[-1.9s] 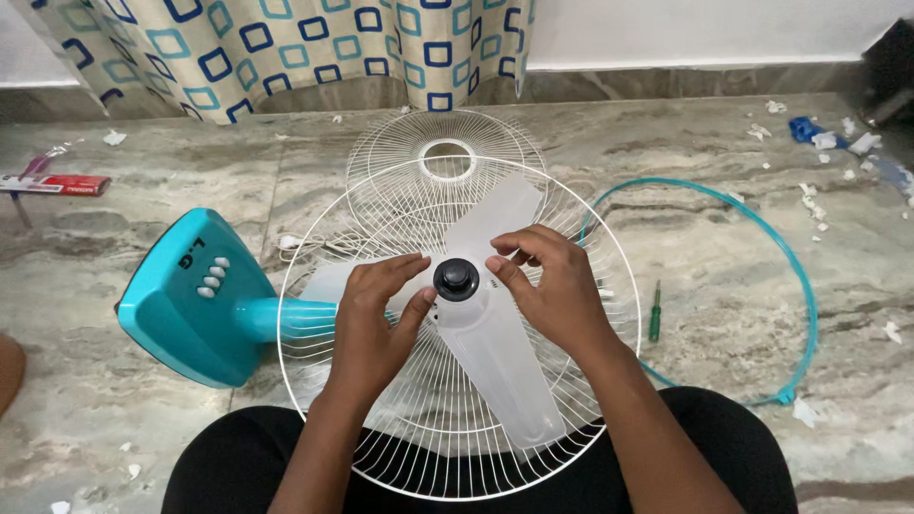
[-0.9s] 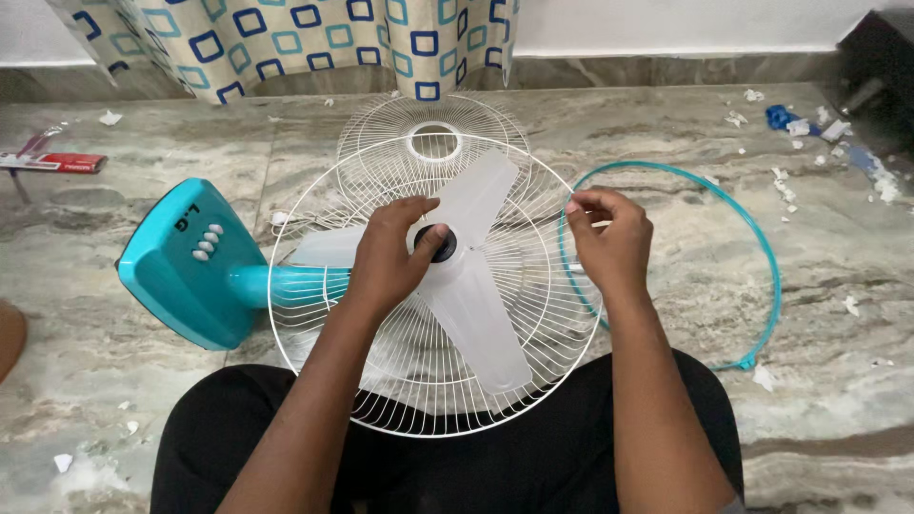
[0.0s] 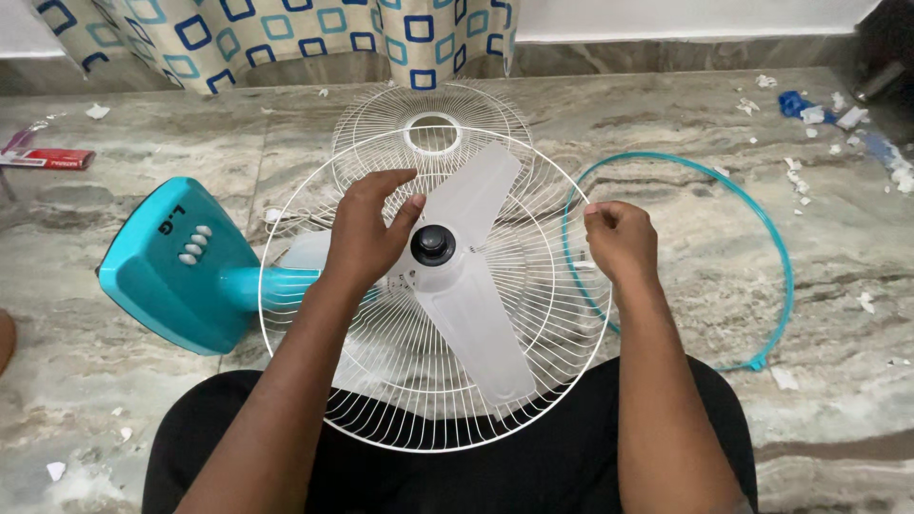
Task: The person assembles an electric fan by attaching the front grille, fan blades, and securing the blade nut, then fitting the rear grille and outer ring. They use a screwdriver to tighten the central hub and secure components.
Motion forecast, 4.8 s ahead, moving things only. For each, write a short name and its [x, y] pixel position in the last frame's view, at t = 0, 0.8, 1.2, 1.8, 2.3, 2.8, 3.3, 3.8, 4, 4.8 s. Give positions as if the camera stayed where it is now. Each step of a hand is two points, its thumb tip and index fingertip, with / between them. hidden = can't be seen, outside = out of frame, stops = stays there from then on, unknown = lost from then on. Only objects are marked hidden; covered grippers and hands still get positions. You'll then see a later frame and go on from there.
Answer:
teal plastic ring: [677, 261] [677, 261] [677, 261] [677, 261] [677, 261] [677, 261] [677, 261] [680, 271] [688, 253] [525, 172]
white wire fan grille with center hole: [431, 151] [431, 151] [431, 151] [431, 151] [432, 140] [443, 126] [432, 157] stops
left hand: [422, 197]/[413, 174] [402, 159]/[391, 140] [350, 116]/[341, 113] [333, 119]/[322, 138] [343, 114]/[327, 133] [358, 123]/[327, 111] [365, 126]/[349, 115] [395, 103]/[390, 82] [395, 135]/[390, 108] [269, 148]/[316, 162]
right hand: [587, 209]/[589, 213] [590, 197]/[598, 194] [576, 145]/[566, 155] [541, 139]/[537, 151] [522, 145]/[530, 154] [531, 139]/[550, 142] [536, 175]/[546, 173] [565, 245]/[572, 242] [590, 215]/[590, 210] [497, 311]/[466, 284]

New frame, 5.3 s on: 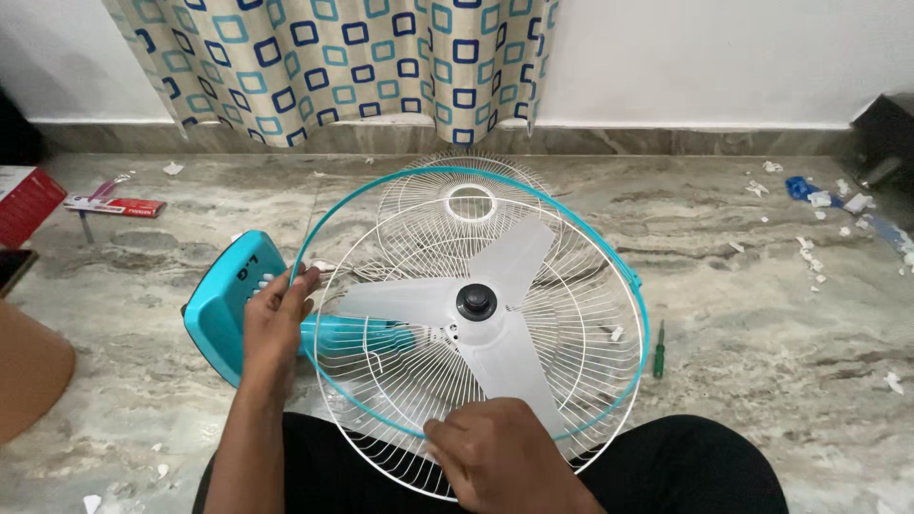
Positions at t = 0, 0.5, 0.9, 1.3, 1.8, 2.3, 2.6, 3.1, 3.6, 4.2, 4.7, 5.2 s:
teal plastic ring: [470, 307] [440, 326] [441, 332] [447, 344] [470, 334] stops
left hand: [302, 281]/[310, 268] [281, 308]/[292, 301] [286, 313]/[301, 310] [281, 309]/[298, 306] [304, 311]/[312, 315] stops
right hand: [434, 455]/[433, 437] [575, 271]/[596, 248] [578, 284]/[590, 264] [576, 273]/[583, 271] [615, 250]/[613, 242] [621, 264]/[609, 248] [615, 266]/[608, 250] [619, 274]/[616, 260] [619, 270]/[614, 255] stops

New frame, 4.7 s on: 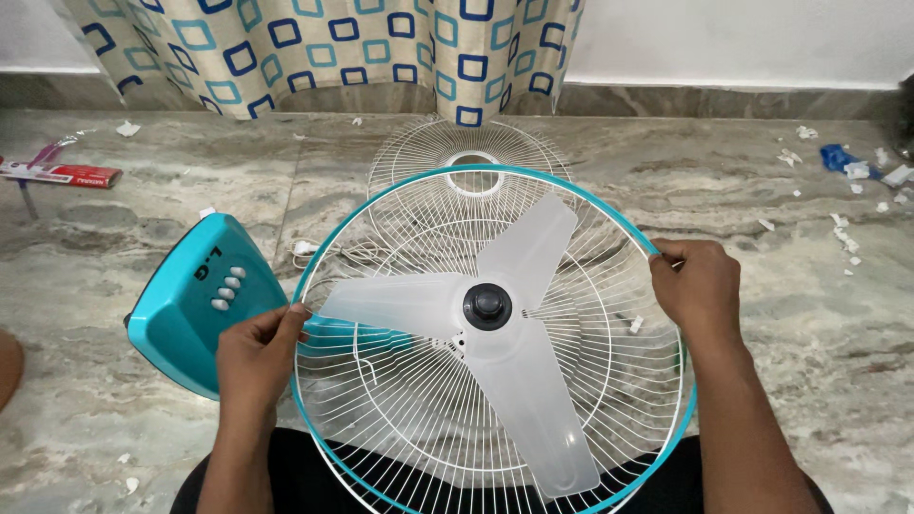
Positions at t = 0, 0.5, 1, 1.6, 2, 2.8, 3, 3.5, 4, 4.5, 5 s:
right hand: [656, 257]/[652, 243] [655, 256]/[652, 242] [653, 257]/[652, 243] [653, 259]/[652, 246] [652, 262]/[654, 250] [653, 266]/[657, 257] [651, 263]/[655, 254] [649, 264]/[652, 253] [649, 267]/[654, 261] [653, 269]/[653, 265] [649, 275]/[649, 265]

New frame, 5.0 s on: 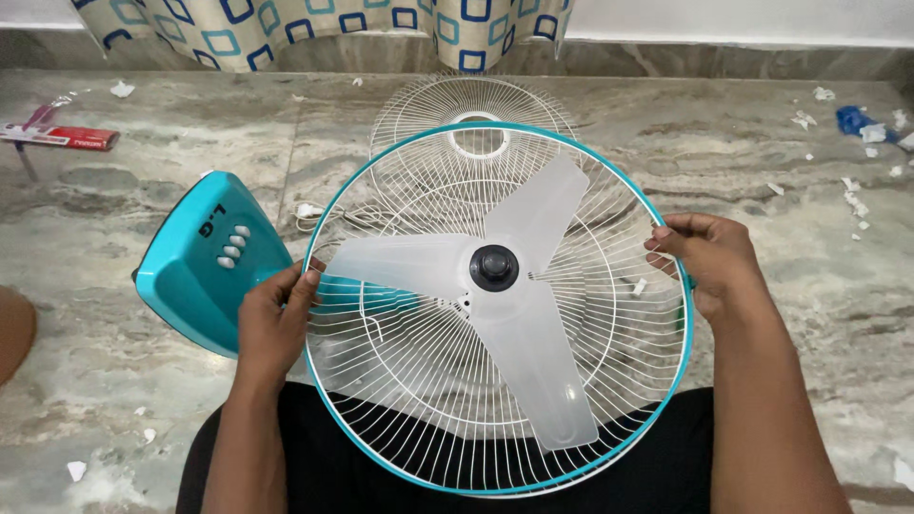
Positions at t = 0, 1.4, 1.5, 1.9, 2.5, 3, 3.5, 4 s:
teal plastic ring: [497, 308] [491, 290] [491, 283] [492, 300] [492, 299] [492, 294] [485, 294] [492, 302]
left hand: [316, 272]/[320, 266] [333, 300]/[312, 277] [407, 338]/[389, 316] [527, 510]/[514, 483] [502, 494]/[512, 477] [497, 490]/[511, 462] [483, 475]/[462, 445] [305, 266]/[301, 269]
right hand: [656, 236]/[656, 226] [664, 263]/[664, 243] [663, 265]/[664, 244] [662, 261]/[663, 245] [662, 266]/[663, 247] [664, 265]/[669, 245] stops

